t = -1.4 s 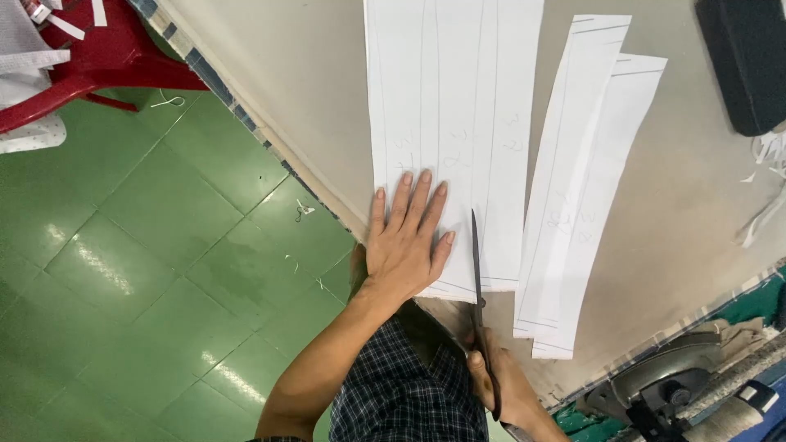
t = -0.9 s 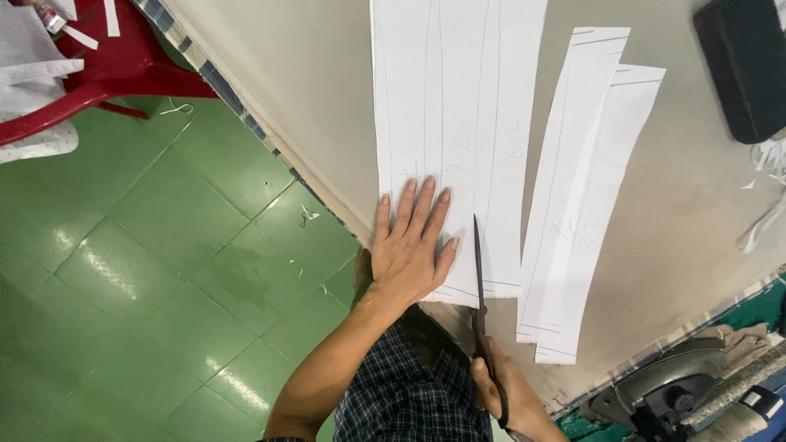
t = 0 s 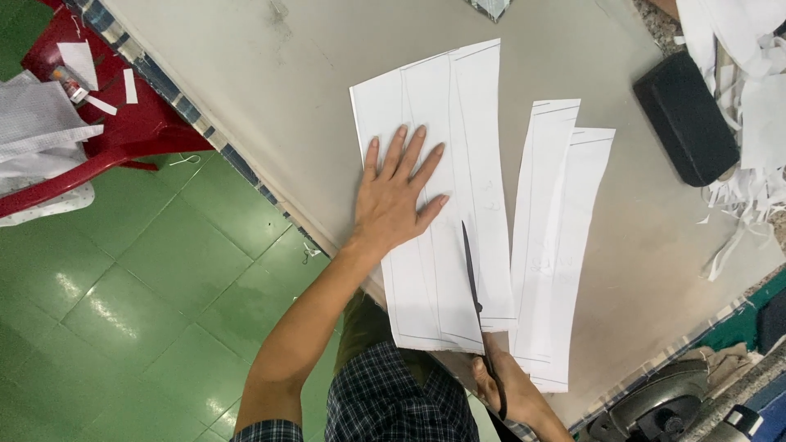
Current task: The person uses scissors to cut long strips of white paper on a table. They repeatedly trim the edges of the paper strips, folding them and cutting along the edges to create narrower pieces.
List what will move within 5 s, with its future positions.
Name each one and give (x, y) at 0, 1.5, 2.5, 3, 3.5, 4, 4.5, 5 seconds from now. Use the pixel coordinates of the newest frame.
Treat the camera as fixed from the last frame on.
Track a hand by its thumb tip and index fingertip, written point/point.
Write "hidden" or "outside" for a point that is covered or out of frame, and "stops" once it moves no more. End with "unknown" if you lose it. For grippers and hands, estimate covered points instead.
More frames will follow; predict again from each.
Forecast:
large black scissors: (478, 307) (470, 262) (467, 228) (467, 229) (466, 229) (463, 207) (459, 187) (458, 188)
wide white paper pattern sheet: (436, 196) (432, 189) (431, 189) (433, 181) (432, 176) (431, 169) stops
left hand: (447, 194)/(442, 144) (440, 185)/(439, 139) (439, 180)/(429, 129) (439, 109)/(450, 64) (438, 108)/(449, 63) (436, 102)/(439, 52) stops
right hand: (468, 358)/(463, 357) (460, 303)/(473, 323) (459, 271)/(469, 292) (458, 274)/(467, 293) (457, 266)/(469, 290) (453, 249)/(463, 269) (446, 228)/(457, 251) (445, 225)/(454, 251)

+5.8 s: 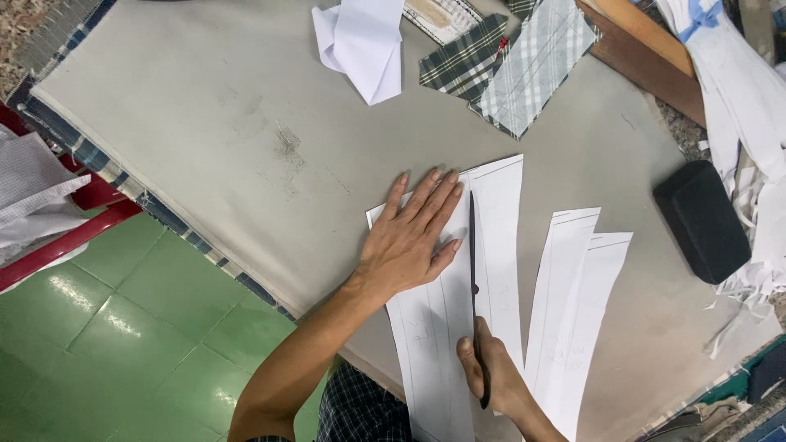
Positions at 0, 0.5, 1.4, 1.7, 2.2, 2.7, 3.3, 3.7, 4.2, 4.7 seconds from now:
large black scissors: (474, 290) (473, 272) (547, 408) (541, 427) (527, 431) (506, 394) (480, 379) (465, 375) (455, 352) (453, 349)
wide white paper pattern sheet: (450, 304) (428, 308) (441, 337) (445, 362) (444, 361) (424, 304) (413, 270) (409, 254) (408, 240) (407, 238)
left hand: (460, 239)/(461, 183) (460, 239)/(459, 183) (464, 267)/(464, 218) (470, 363)/(453, 315) (470, 362)/(452, 312) (449, 304)/(439, 251) (459, 360)/(445, 300) (446, 342)/(446, 300) stops
right hand: (461, 337)/(472, 356) (460, 317)/(471, 336) outside/(517, 439) outside outside (485, 437)/(484, 431) (468, 433)/(471, 418) (463, 430)/(446, 414) (442, 404)/(438, 397) (439, 397)/(440, 398)

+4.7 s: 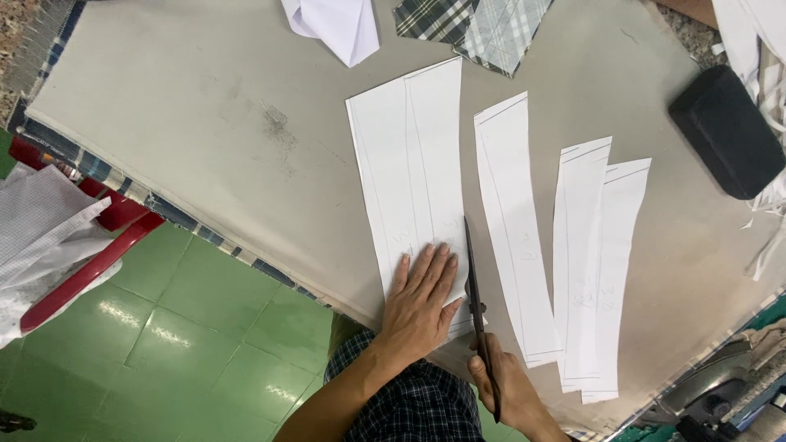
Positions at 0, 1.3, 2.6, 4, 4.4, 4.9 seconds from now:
large black scissors: (478, 308) (477, 311) (478, 308) (473, 284) (473, 283) (472, 264)
left hand: (462, 300)/(457, 256) (463, 299)/(457, 256) (459, 299)/(457, 257) (453, 303)/(458, 260) (453, 303)/(458, 259) (447, 304)/(455, 260)
right hand: (469, 356)/(471, 358) (468, 357)/(469, 358) (468, 353)/(473, 360) (461, 329)/(462, 330) (461, 328)/(462, 328) (462, 312)/(456, 310)

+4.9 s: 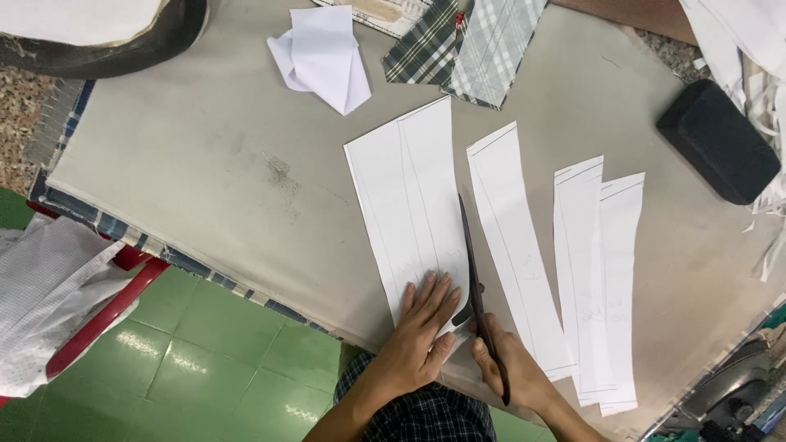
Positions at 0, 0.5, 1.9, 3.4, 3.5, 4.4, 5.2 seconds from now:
large black scissors: (476, 290) (473, 287) (536, 314) (550, 405) (547, 404) (525, 410) (517, 394)
wide white paper pattern sheet: (409, 228) (408, 228) (418, 236) (438, 215) (438, 215) (439, 223) (445, 228)
left hand: (455, 335)/(459, 290) (452, 337)/(458, 290) (473, 324)/(466, 276) unknown
right hand: (470, 340)/(465, 336) (466, 332)/(462, 334) (519, 360)/(512, 355) outside/(558, 430) outside/(558, 435) outside/(522, 431) outside/(520, 436)

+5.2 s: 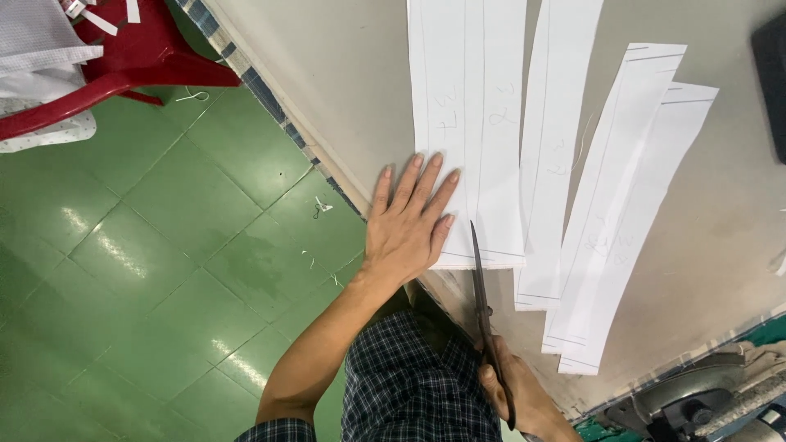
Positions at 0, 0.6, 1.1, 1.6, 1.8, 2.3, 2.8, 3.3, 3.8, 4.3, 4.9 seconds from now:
large black scissors: (485, 312) (485, 313) (487, 313) (480, 279) (481, 279) (480, 281) (478, 284) (485, 307) (483, 302) (484, 304) (481, 260)
wide white paper pattern sheet: (469, 113) (470, 113) (468, 117) (468, 114) (470, 116) (472, 120) (472, 119) (470, 172) (470, 172) (473, 175) (476, 179)
left hand: (453, 215)/(457, 170) (451, 213)/(457, 168) (453, 213)/(455, 165) (452, 215)/(447, 165) (453, 213)/(448, 164) (453, 213)/(448, 163) (453, 214)/(449, 165) (453, 197)/(455, 147) (461, 196)/(459, 139) (460, 193)/(460, 138) (458, 192)/(454, 135)
right hand: (482, 360)/(471, 358) (478, 358)/(476, 360) (480, 361)/(471, 360) (470, 331)/(468, 326) (470, 329)/(470, 329) (468, 327)/(470, 332) (468, 329)/(460, 332) (474, 353)/(462, 349) (470, 354)/(467, 337) (471, 348)/(463, 327) (467, 309)/(474, 320)

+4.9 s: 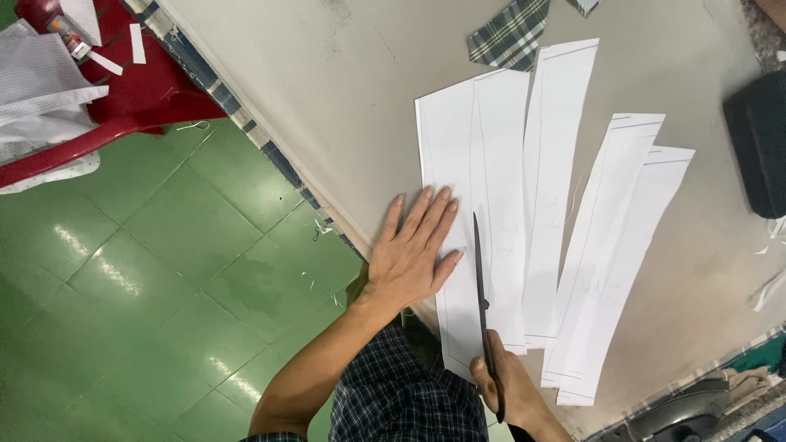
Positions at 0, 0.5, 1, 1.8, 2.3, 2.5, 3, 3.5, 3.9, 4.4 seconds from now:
large black scissors: (483, 304) (482, 305) (481, 276) (487, 344) (485, 330) (484, 330) (483, 332) (483, 330) (481, 302) (481, 302)
left hand: (462, 251)/(457, 199) (462, 251)/(457, 199) (459, 229)/(457, 181) (470, 240)/(470, 182) (470, 238)/(469, 182) (470, 239)/(469, 182) (470, 237)/(470, 182) (468, 232)/(470, 180) (461, 229)/(465, 178) (463, 228)/(465, 177)
right hand: (471, 355)/(478, 362) (468, 350)/(477, 366) (474, 327)/(468, 332) (484, 395)/(478, 402) (475, 380)/(479, 387) (474, 377)/(478, 387) (481, 362)/(479, 403) (473, 373)/(477, 395) (469, 349)/(478, 363) (469, 345)/(480, 367)

